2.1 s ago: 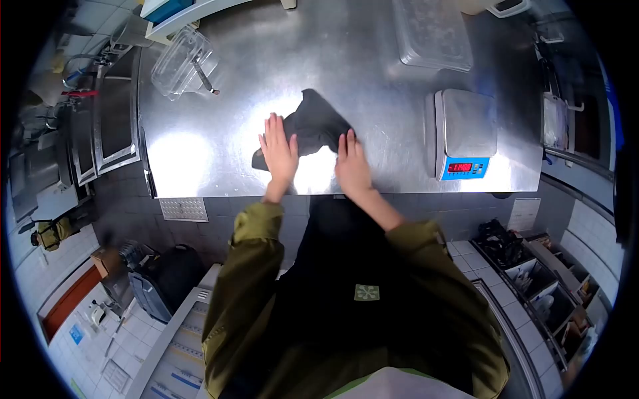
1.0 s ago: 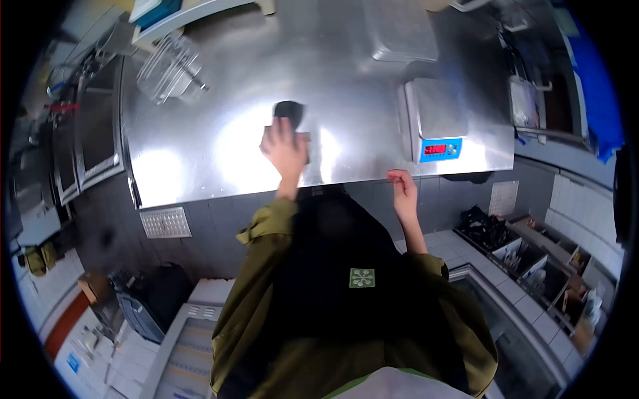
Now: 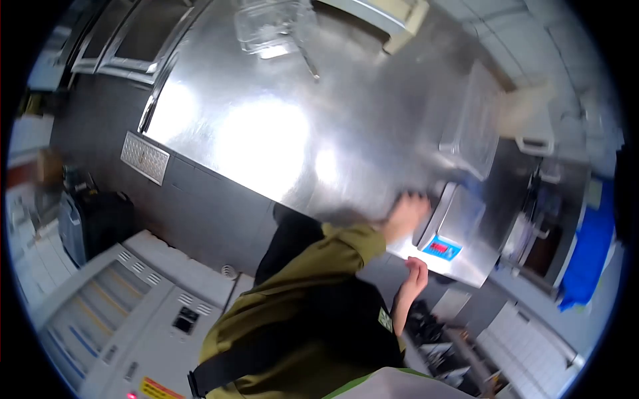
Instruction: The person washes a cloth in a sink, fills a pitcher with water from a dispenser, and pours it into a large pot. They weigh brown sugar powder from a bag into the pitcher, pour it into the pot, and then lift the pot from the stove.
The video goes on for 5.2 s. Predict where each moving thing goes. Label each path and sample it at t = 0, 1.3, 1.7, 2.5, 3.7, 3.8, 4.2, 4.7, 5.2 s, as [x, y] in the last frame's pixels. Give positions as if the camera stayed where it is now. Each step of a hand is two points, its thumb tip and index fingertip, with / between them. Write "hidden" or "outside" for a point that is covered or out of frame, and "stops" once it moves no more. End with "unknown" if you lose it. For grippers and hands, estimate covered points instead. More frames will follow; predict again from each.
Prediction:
dark gray cloth: [411, 202] [226, 14] stops
black-handled knife: [157, 95] hidden [161, 80] [120, 13] outside outside outside hidden hidden
left hand: [417, 215]/[423, 205] [162, 60]/[156, 51] [145, 111]/[145, 110] [112, 12]/[115, 8] outside outside outside unknown
right hand: [417, 264]/[410, 261] [219, 179]/[214, 180] [160, 92]/[157, 95] outside outside outside outside outside [149, 15]/[151, 14]

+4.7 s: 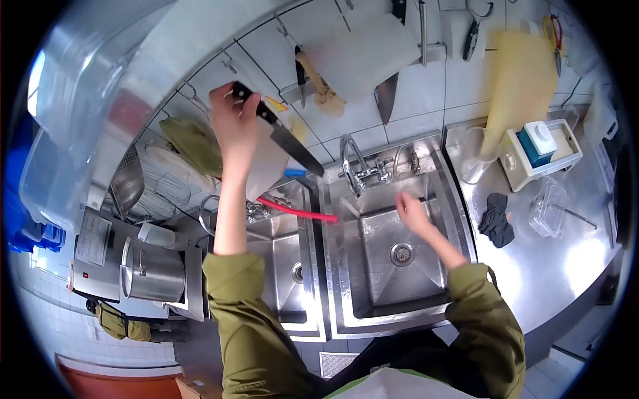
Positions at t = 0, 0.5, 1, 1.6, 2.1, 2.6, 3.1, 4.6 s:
dark gray cloth: [495, 220] [495, 220] [494, 213] [400, 260] [401, 239] [362, 228] [377, 226] [380, 220]
black-handled knife: [279, 131] [290, 81] stops
left hand: [255, 96]/[235, 86] [276, 48]/[264, 41] [287, 80]/[276, 83] [398, 164]/[388, 154] [401, 176]/[392, 162] [358, 221]/[354, 219] [366, 217]/[350, 203] [360, 201]/[375, 200]
right hand: [399, 203]/[399, 198] [458, 263]/[456, 261] [498, 228]/[505, 217] [409, 265]/[410, 254] [393, 248]/[397, 241] [358, 213]/[361, 217] [356, 212]/[353, 212] [396, 223]/[388, 224]

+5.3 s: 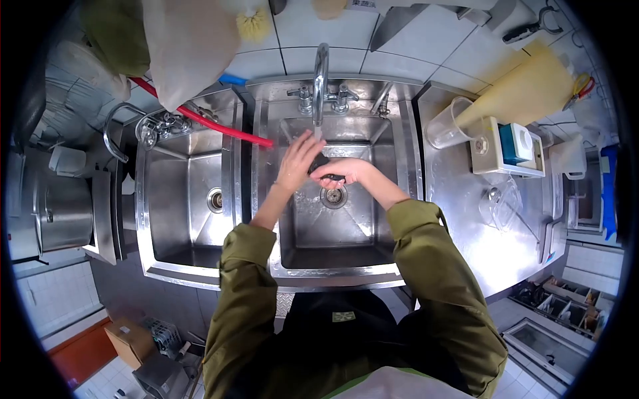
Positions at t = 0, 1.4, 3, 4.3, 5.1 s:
left hand: [314, 160]/[323, 141] [343, 197]/[351, 209] unknown
right hand: [312, 177]/[320, 181] [414, 216]/[412, 227] [102, 306]/[104, 303] [111, 290]/[114, 285] [94, 282]/[97, 279]

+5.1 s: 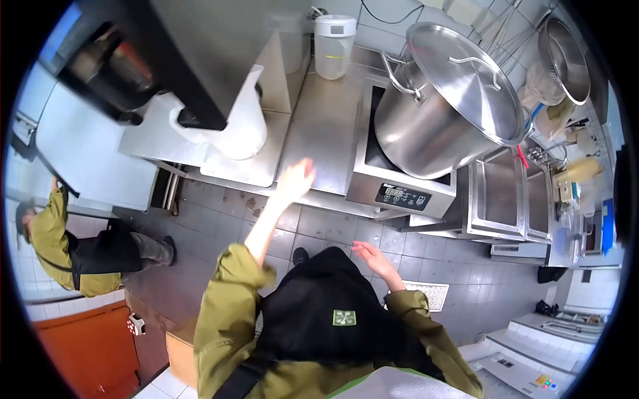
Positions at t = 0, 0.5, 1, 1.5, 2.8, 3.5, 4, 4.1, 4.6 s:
translucent plastic measuring pitcher: [333, 54] [334, 50] [351, 84] [347, 81] [357, 119] [527, 254] [555, 227] [552, 223] [544, 218]
small white lidded container: [335, 28] [335, 28] [349, 69] [347, 51] [341, 91] stops
left hand: [315, 173]/[311, 164] [354, 51]/[346, 55] [340, 90]/[333, 78] [332, 54]/[329, 43] [295, 112]/[303, 110] [322, 230]/[323, 227] [441, 243]/[438, 238] [434, 241]/[431, 237] [449, 238]/[442, 233]
right hand: [360, 248]/[355, 244] [384, 220]/[377, 216] [355, 162]/[350, 155] [343, 102]/[337, 107] [367, 166]/[357, 166] [529, 258]/[522, 263] [533, 216]/[533, 216] [532, 215]/[531, 215] [525, 205]/[527, 205]

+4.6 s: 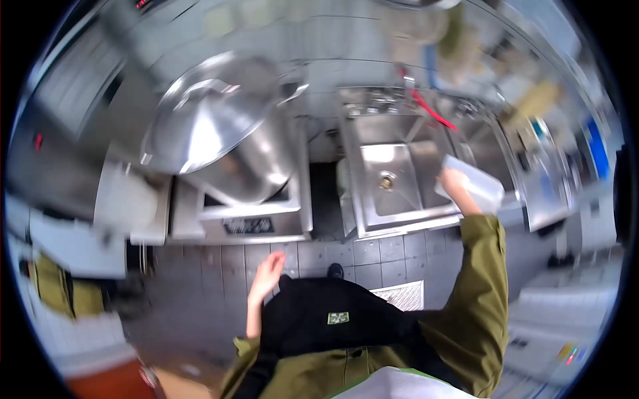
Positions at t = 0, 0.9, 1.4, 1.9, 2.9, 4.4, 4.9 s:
translucent plastic measuring pitcher: [472, 186] [383, 237] [397, 237] [283, 281] [76, 236] [72, 184] [74, 184]
black dispenser tap lever: hidden hidden hidden hidden [58, 180] [73, 160] [77, 164]
left hand: [283, 259]/[281, 255] [203, 83]/[207, 80] [177, 65]/[180, 49] [207, 301]/[199, 298] [74, 261]/[74, 258] [71, 168]/[68, 167] [72, 171]/[69, 172]
right hand: [440, 179]/[445, 178] [413, 235]/[416, 247] [423, 243]/[422, 252] [318, 277]/[329, 279] [86, 226]/[89, 232] [80, 176]/[80, 180] [82, 177]/[82, 181]

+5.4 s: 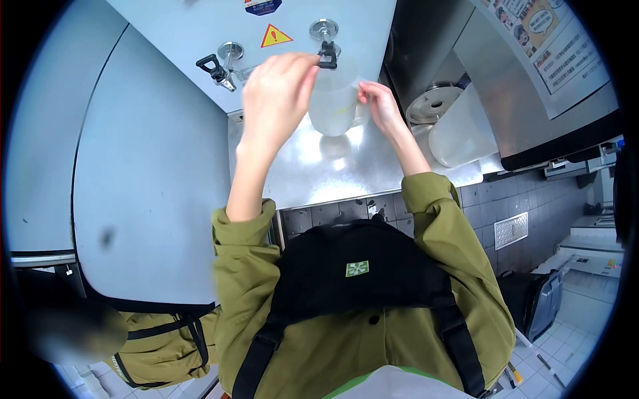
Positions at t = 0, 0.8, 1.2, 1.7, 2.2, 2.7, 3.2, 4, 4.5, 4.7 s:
translucent plastic measuring pitcher: [332, 98] [332, 99] [333, 97] [337, 100] [339, 100] [341, 97] [338, 94] [385, 126] [511, 243] [548, 240]
black dispenser tap lever: [326, 58] [326, 58] [326, 58] [329, 51] [329, 51] [330, 49] [331, 35] [357, 28] hidden hidden
left hand: [310, 72]/[313, 62] [288, 147]/[290, 139] [295, 138]/[295, 132] [332, 70]/[332, 62] [326, 70]/[329, 67] [325, 69]/[328, 64] [325, 37]/[332, 35] [339, 142]/[343, 140] [521, 244]/[522, 243] [553, 241]/[553, 242]
right hand: [362, 84]/[361, 94] [363, 91]/[362, 99] [364, 90]/[363, 98] [362, 90]/[362, 99] [362, 88]/[362, 98] [365, 86]/[364, 96] [365, 86]/[365, 95] [404, 153]/[404, 156] [514, 254]/[511, 255] [546, 255]/[542, 256]

